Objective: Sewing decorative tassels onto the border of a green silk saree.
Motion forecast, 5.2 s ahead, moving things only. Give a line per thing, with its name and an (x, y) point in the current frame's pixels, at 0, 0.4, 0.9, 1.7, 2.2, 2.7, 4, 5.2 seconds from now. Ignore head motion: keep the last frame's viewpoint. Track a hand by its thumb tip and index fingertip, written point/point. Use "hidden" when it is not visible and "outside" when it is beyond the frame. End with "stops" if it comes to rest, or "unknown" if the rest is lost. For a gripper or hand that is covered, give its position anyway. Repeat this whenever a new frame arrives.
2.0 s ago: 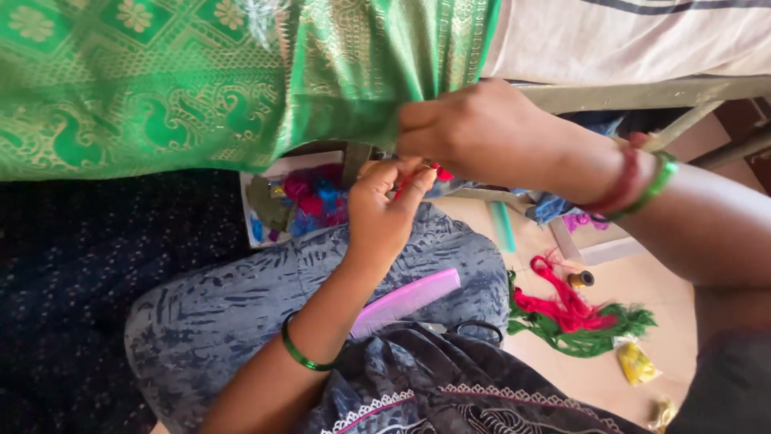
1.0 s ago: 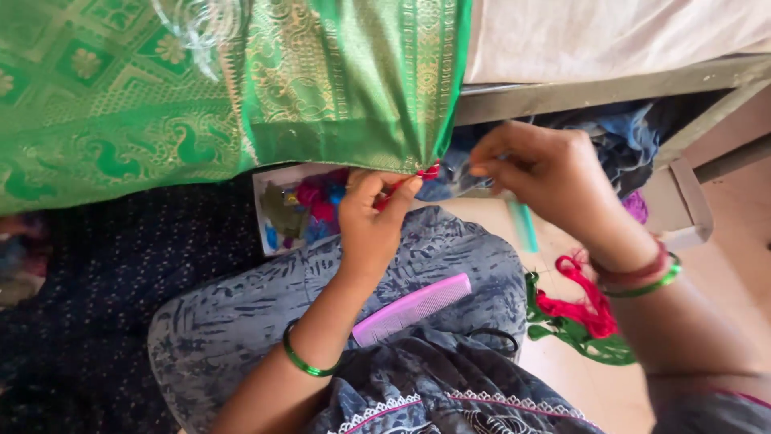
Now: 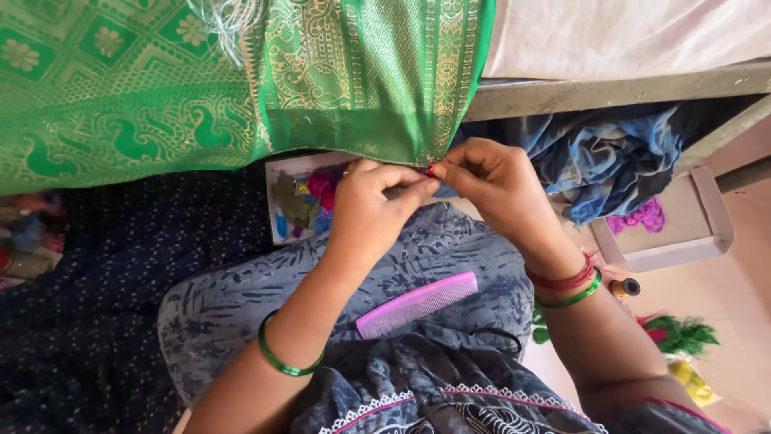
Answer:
red silk thread bundle: (424, 176) (435, 204) (420, 193) (423, 179) (408, 200) (431, 219) (427, 188) (431, 211)
left hand: (433, 186)/(423, 180) (428, 187)/(419, 183) (380, 172)/(391, 180) (429, 193)/(421, 195) (433, 192)/(432, 183) (417, 189)/(415, 187) (436, 208)/(433, 203) (402, 159)/(396, 165)
right hand: (440, 169)/(440, 172) (438, 169)/(439, 175) (434, 169)/(436, 172) (438, 172)/(443, 167) (475, 194)/(457, 187) (433, 184)/(422, 163) (458, 155)/(466, 145) (473, 187)/(443, 183)

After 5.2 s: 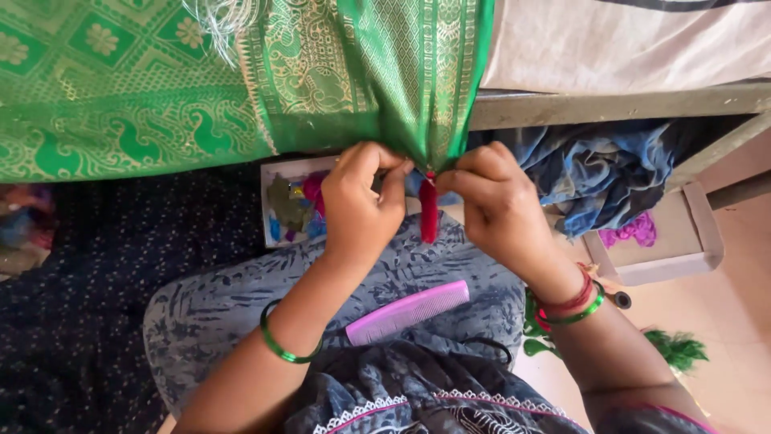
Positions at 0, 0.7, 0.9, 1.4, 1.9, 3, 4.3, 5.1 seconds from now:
black-handled scissors: (479, 348) (479, 348) (479, 348) (479, 348) (479, 348) (479, 348) (460, 356) (521, 256)
red silk thread bundle: (428, 210) (417, 194) (406, 224) (411, 186) (403, 218) (418, 202) (428, 195) (419, 207)
left hand: (400, 157)/(393, 163) (410, 176)/(408, 174) (391, 174)/(396, 177) (401, 172)/(393, 171) (404, 173)/(403, 176) (423, 185)/(414, 180) (430, 154)/(427, 155) (403, 164)/(399, 172)
right hand: (469, 187)/(440, 182) (439, 159)/(428, 130) (419, 174)/(400, 155) (444, 162)/(445, 146) (423, 177)/(412, 164) (461, 179)/(467, 176) (502, 391)/(482, 363) (542, 308)/(547, 302)

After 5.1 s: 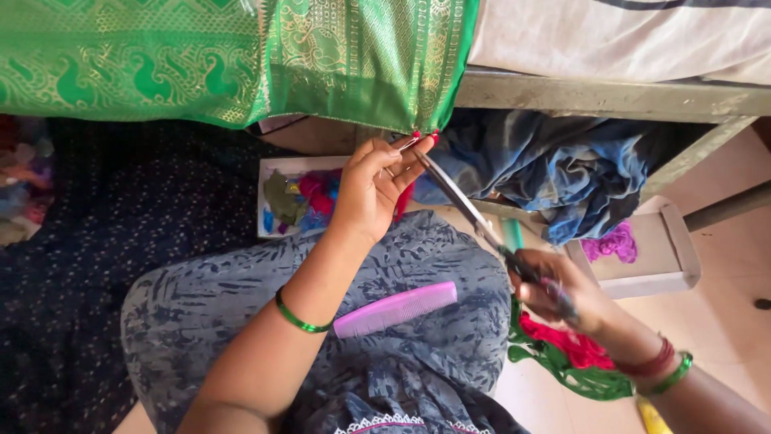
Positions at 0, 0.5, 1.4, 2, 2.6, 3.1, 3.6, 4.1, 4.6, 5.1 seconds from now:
black-handled scissors: (496, 244) (527, 231) (482, 174) (478, 217) (425, 344) stops
red silk thread bundle: (405, 193) (409, 157) (403, 184) (389, 202) (343, 294) (362, 223) (494, 246) (426, 218) (414, 224) (397, 204)
left hand: (392, 152)/(388, 159) (392, 133)/(396, 129) (407, 164)/(418, 165) (392, 176)/(404, 179) (315, 289)/(328, 294) (317, 214)/(311, 185) (445, 160)/(458, 154) (404, 156)/(415, 159) (390, 163)/(398, 171) (392, 182)/(397, 172)
right hand: (514, 296)/(520, 294) (533, 279)/(551, 273) (510, 227)/(529, 187) (509, 253)/(523, 236) (432, 291)/(420, 289) (405, 203)/(391, 191) (497, 221)/(502, 216) (440, 222)/(440, 213) (425, 213)/(423, 210) (419, 191)/(411, 192)

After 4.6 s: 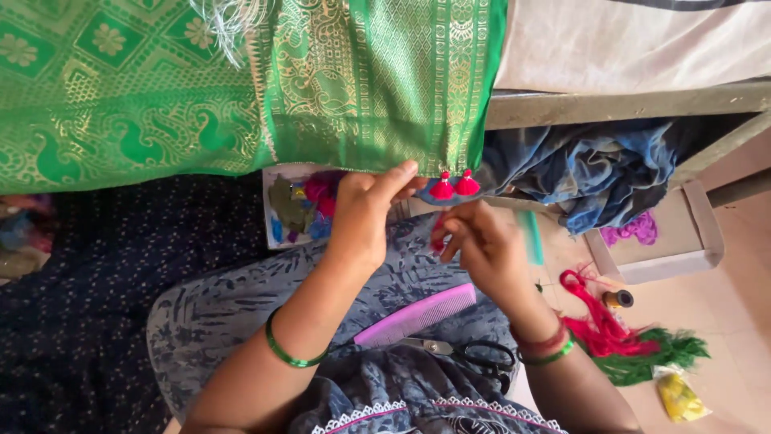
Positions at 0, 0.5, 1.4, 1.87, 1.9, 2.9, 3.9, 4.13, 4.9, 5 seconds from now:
red silk thread bundle: (440, 234) (419, 212) (423, 218) (413, 237) (411, 238) (417, 250) (426, 239) (428, 216) (478, 146) (484, 141)
sewing needle: hidden hidden hidden hidden hidden hidden (461, 184) (469, 177) (525, 132) (535, 124)
left hand: (410, 170)/(419, 176) (415, 192)/(419, 181) (411, 200)/(412, 185) (419, 166)/(426, 172) (420, 167)/(427, 168) (414, 193)/(428, 207) (433, 189)/(449, 185) (427, 190)/(441, 182) (423, 183)/(434, 186) (424, 190)/(435, 193)
right hand: (451, 221)/(448, 218) (442, 197)/(434, 199) (440, 194)/(431, 197) (434, 207)/(420, 210) (433, 209)/(420, 209) (458, 205)/(463, 185) (483, 167)/(493, 163) (483, 162)/(485, 161) (616, 52)/(608, 64) (613, 43)/(617, 55)

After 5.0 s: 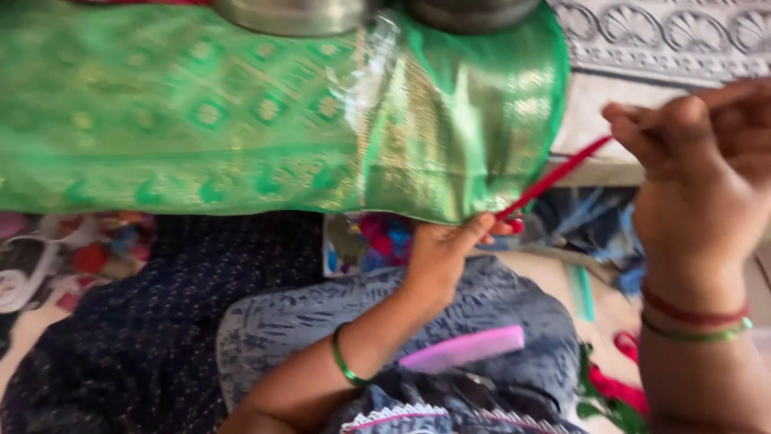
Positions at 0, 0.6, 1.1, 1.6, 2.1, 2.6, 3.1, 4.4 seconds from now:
red silk thread bundle: (552, 178) (558, 193) (543, 190) (483, 266) (456, 252) (471, 218) (469, 248) (455, 240)
sewing needle: (608, 167) (694, 116) (659, 138) hidden hidden hidden hidden hidden
left hand: (486, 219)/(496, 223) (486, 228)/(491, 218) (479, 233)/(480, 228) (483, 237)/(492, 239) (451, 231)/(453, 228) (470, 226)/(477, 230) (472, 207)/(474, 203) (463, 220)/(477, 227)
right hand: (694, 98)/(697, 108) (695, 106)/(714, 112) (720, 108)/(725, 112) (519, 293)/(497, 297) (471, 202)/(460, 220) (480, 217)/(472, 212) (482, 238)/(461, 245) (454, 265)/(455, 264)

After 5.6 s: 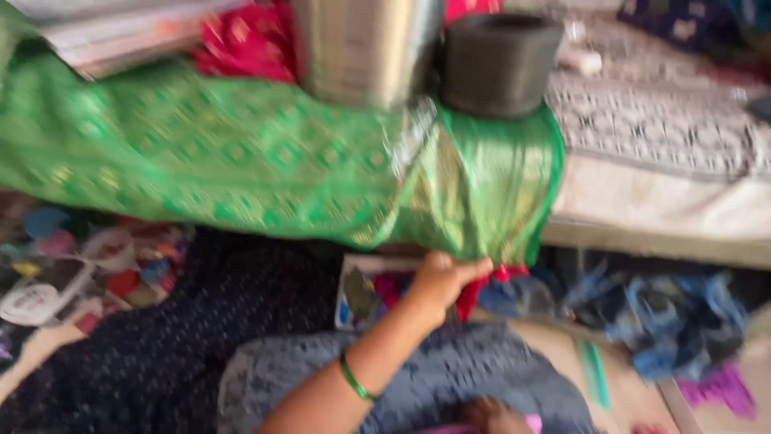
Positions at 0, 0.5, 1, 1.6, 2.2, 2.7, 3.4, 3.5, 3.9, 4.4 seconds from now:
pink plastic comb: hidden (552, 319) (552, 302) (549, 302) (448, 425) outside stops
red silk thread bundle: (469, 297) (470, 306) (467, 308) (475, 302) (484, 296) (471, 315) (477, 298) (481, 297) (471, 305) (479, 326)
left hand: (489, 267)/(490, 253) (487, 280)/(490, 281) (481, 273)/(485, 286) (483, 276)/(487, 285) (501, 271)/(505, 277) (476, 280)/(482, 284) (479, 300)/(484, 301) (480, 304)/(479, 302) (478, 283)/(480, 282) (482, 290)/(482, 285)

